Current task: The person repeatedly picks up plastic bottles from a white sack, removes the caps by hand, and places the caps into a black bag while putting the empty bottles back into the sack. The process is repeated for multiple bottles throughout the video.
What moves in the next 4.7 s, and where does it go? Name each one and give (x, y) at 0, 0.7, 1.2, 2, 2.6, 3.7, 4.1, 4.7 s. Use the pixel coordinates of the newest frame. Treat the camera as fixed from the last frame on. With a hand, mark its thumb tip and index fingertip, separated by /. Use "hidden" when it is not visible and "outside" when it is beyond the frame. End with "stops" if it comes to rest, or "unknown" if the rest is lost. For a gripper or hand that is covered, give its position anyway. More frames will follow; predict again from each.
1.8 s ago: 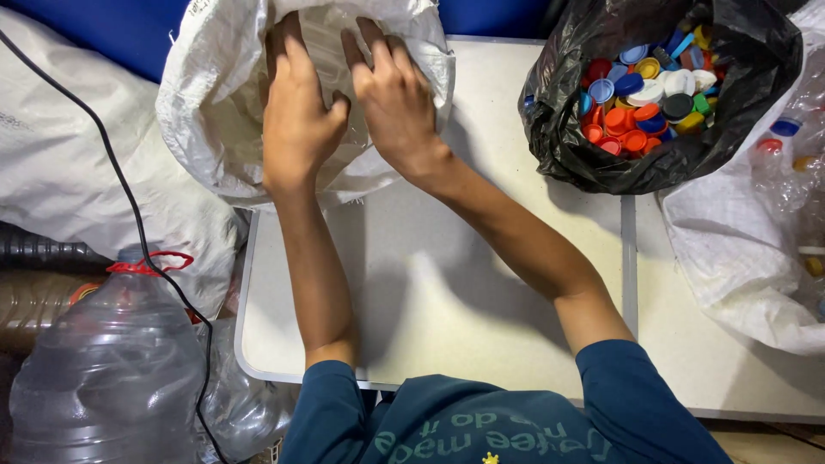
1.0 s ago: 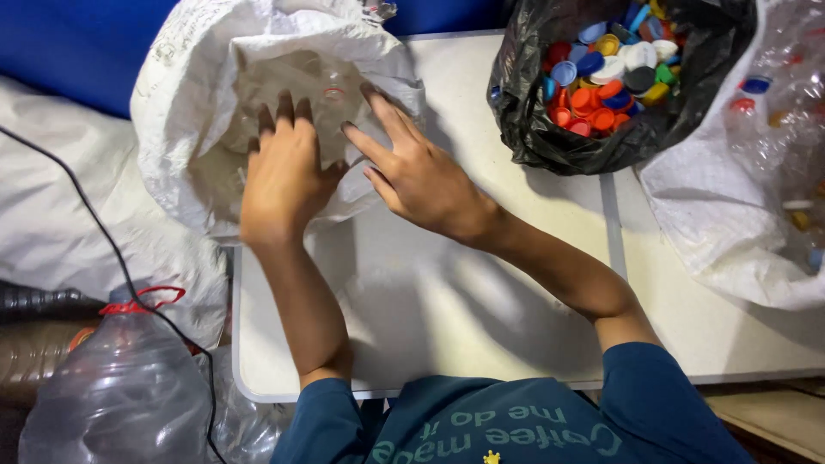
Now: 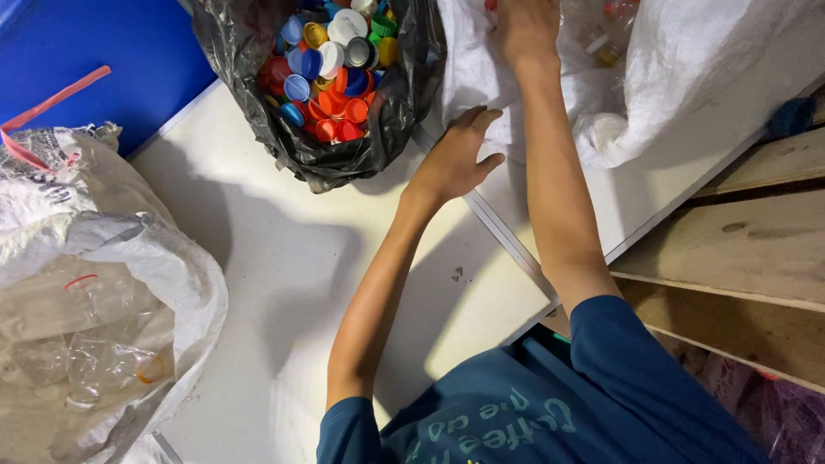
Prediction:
clear plastic bottle: hidden (464, 91) (421, 176) (374, 125) (354, 159) (341, 141) (365, 142) (377, 234)
orange bottle cap: hidden outside hidden hidden (382, 83) (381, 103) (375, 100) hidden
left hand: (501, 158)/(498, 111) (465, 165)/(453, 77) (391, 159)/(456, 140) (393, 137)/(356, 111) (348, 177)/(388, 180) (386, 137)/(369, 121) (399, 130)/(375, 118) (409, 223)/(421, 224)
right hand: (502, 23)/(502, 3) (488, 45)/outside (436, 81)/(424, 86) (387, 29)/(421, 66) (386, 88)/(352, 101) outside/(398, 118) (400, 3)/(379, 103) (364, 176)/(426, 183)

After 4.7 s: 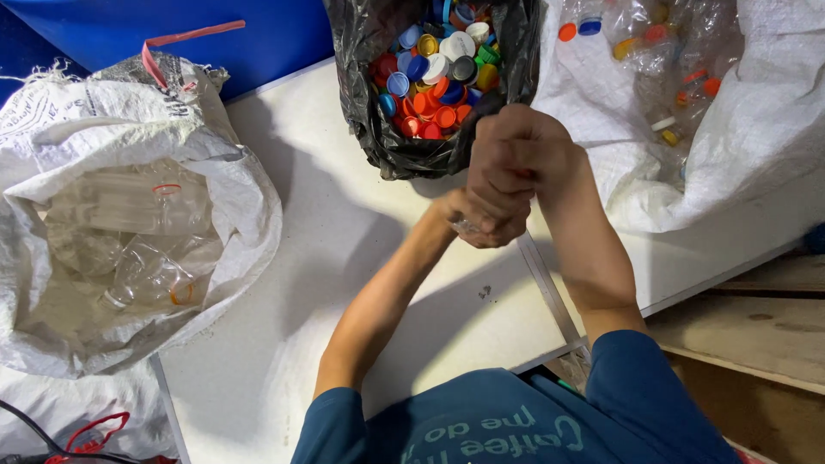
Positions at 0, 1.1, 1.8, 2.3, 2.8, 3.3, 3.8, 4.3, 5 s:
clear plastic bottle: (474, 213) (468, 127) (432, 109) (447, 125) (415, 144) (431, 227) (434, 222) (434, 222) (396, 227)
orange bottle cap: hidden hidden hidden hidden (458, 94) (437, 108) (455, 114) (450, 94) hidden
left hand: (481, 223)/(488, 228) (483, 118)/(457, 105) (447, 128)/(427, 70) (473, 145)/(438, 92) (427, 116)/(439, 132) (444, 245)/(437, 218) (453, 162)/(440, 162) (429, 134)/(426, 102) (307, 189)/(287, 145)
right hand: (507, 149)/(538, 177) (501, 27)/(494, 89) (462, 50)/(467, 62) (461, 74)/(481, 84) (458, 102)/(455, 88) (436, 121)/(435, 98) (450, 135)/(446, 111) (445, 100)/(444, 83) (420, 246)/(387, 208)

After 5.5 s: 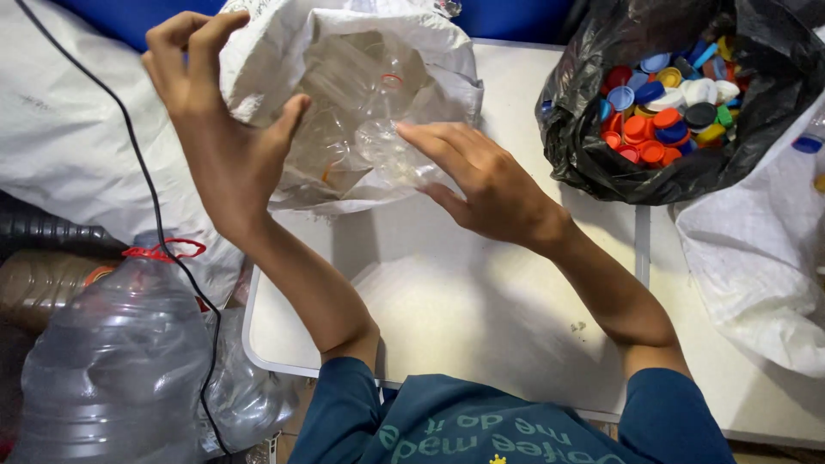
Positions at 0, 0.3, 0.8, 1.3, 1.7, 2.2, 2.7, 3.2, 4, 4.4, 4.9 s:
clear plastic bottle: (391, 152) hidden hidden hidden hidden (353, 191) stops
clear plastic bottle: hidden hidden hidden hidden hidden hidden hidden outside outside (752, 230) (774, 169)
orange bottle cap: (791, 151) (791, 151) (791, 151) (791, 151) (791, 151) (791, 151) (791, 151) (824, 178) outside outside outside
white woven sack with printed text: (351, 106) (348, 101) (341, 106) (355, 117) (329, 78) stops
left hand: (299, 99)/(251, 31) (236, 94)/(218, 33) (197, 63)/(177, 32) (244, 69)/(218, 32) (393, 88)/(379, 35) (717, 256)/(742, 243) (740, 259)/(775, 234) (752, 254)/(796, 220) (824, 238)/outside (731, 215)/(770, 239) (747, 204)/(749, 166)
right hand: (421, 192)/(401, 127) (361, 106)/(305, 77) (308, 42)/(307, 42) (362, 106)/(329, 82) (454, 182)/(448, 161) outside (778, 173)/(821, 140) (811, 177)/outside outside outside outside

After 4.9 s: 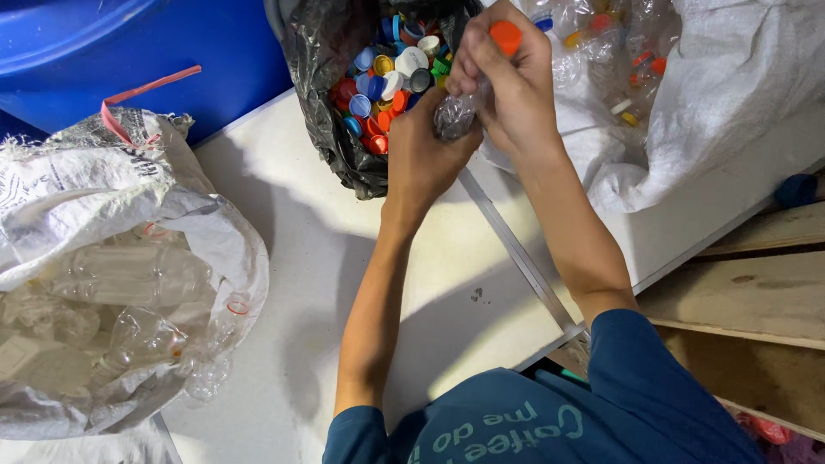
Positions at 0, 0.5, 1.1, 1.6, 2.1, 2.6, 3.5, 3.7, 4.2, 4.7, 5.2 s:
clear plastic bottle: (462, 108) (477, 135) (465, 126) (470, 112) (471, 117) (462, 117) (433, 120) (428, 140) (413, 164) (395, 238) (369, 267)
orange bottle cap: (504, 37) (506, 50) hidden hidden hidden hidden (459, 82) (465, 86) (457, 80) (421, 153) (420, 166)
left hand: (479, 134)/(458, 106) (488, 157)/(491, 164) (479, 149)/(469, 138) (465, 122)/(448, 103) (458, 123)/(445, 114) (476, 163)/(452, 110) (462, 126)/(427, 81) (448, 127)/(426, 85) (418, 119)/(424, 92) (396, 226)/(407, 195) (354, 224)/(346, 205)
right hand: (471, 40)/(476, 47) (523, 55)/(500, 78) (490, 21)/(510, 84) (506, 18)/(515, 74) (517, 22)/(519, 81) (485, 37)/(477, 55) (471, 65)/(462, 74) (469, 77)/(466, 79) (457, 98)/(463, 86) (422, 168)/(411, 147) (421, 178)/(407, 164)

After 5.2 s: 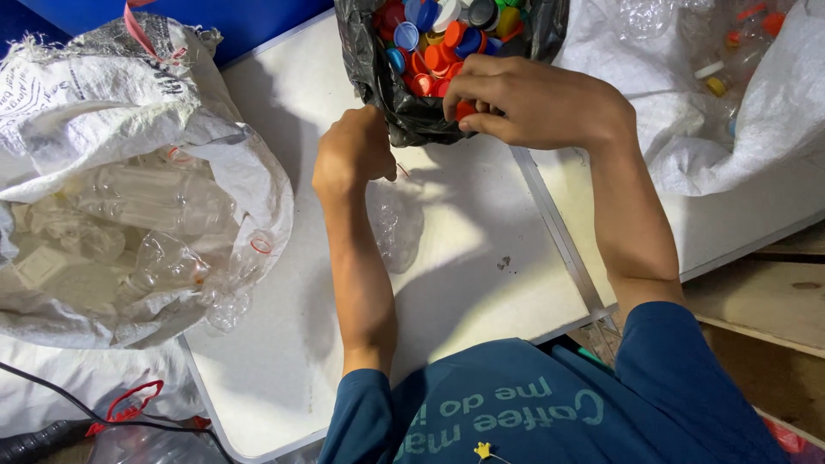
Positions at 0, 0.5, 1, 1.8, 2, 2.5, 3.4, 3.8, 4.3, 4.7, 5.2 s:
clear plastic bottle: (394, 219) (416, 212) (416, 212) (363, 221) (344, 208) (279, 209) (103, 239) hidden hidden hidden hidden
orange bottle cap: (465, 112) (469, 39) hidden hidden hidden hidden hidden hidden hidden hidden hidden
white woven sack with printed text: (137, 187) (137, 187) (137, 187) (137, 187) (137, 187) (137, 187) (182, 215) (206, 181) (137, 190) stops
left hand: (383, 171)/(376, 150) (451, 46)/(448, 12) (442, 63)/(445, 30) (346, 120)/(346, 107) (347, 143)/(342, 121) (303, 230)/(270, 154) (29, 283)/outside outside (33, 228)/outside (532, 122)/(529, 95) (642, 15)/outside
right hand: (465, 127)/(451, 109) (472, 52)/(470, 27) (479, 44)/(474, 23) (387, 196)/(366, 181) (376, 177)/(362, 160) (304, 180)/(262, 149) (154, 230)/(118, 223) (152, 183)/(100, 171) (281, 194)/(247, 198) outside outside

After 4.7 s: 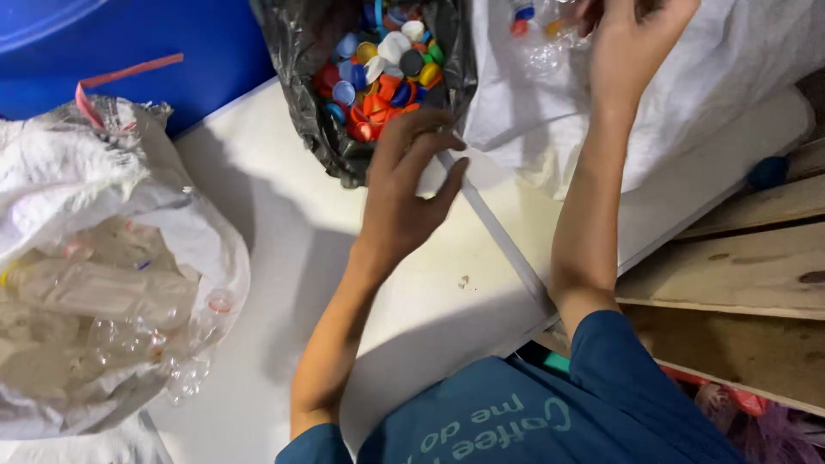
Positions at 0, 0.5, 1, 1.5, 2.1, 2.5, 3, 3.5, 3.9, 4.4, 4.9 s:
clear plastic bottle with orange cap: hidden hidden (561, 32) (448, 75) (287, 133) (276, 135) (338, 147) (341, 125) (342, 125) (357, 168) (331, 129)
left hand: (461, 164)/(454, 143) (548, 53)/(530, 27) (551, 45)/(566, 12) (427, 133)/(437, 66) (296, 112)/(241, 117) (297, 142)/(295, 127) (364, 177)/(373, 176) (367, 136)/(348, 121) (367, 149)/(360, 160) (389, 191)/(379, 167) (343, 123)/(324, 113)
right hand: outside (562, 31)/(571, 19) (587, 11)/(588, 17) (472, 32)/(490, 7) (298, 84)/(321, 109) (258, 179)/(303, 118) (293, 107)/(335, 127) (298, 50)/(338, 87) (301, 77)/(318, 97) (281, 100)/(350, 133) (292, 34)/(327, 88)

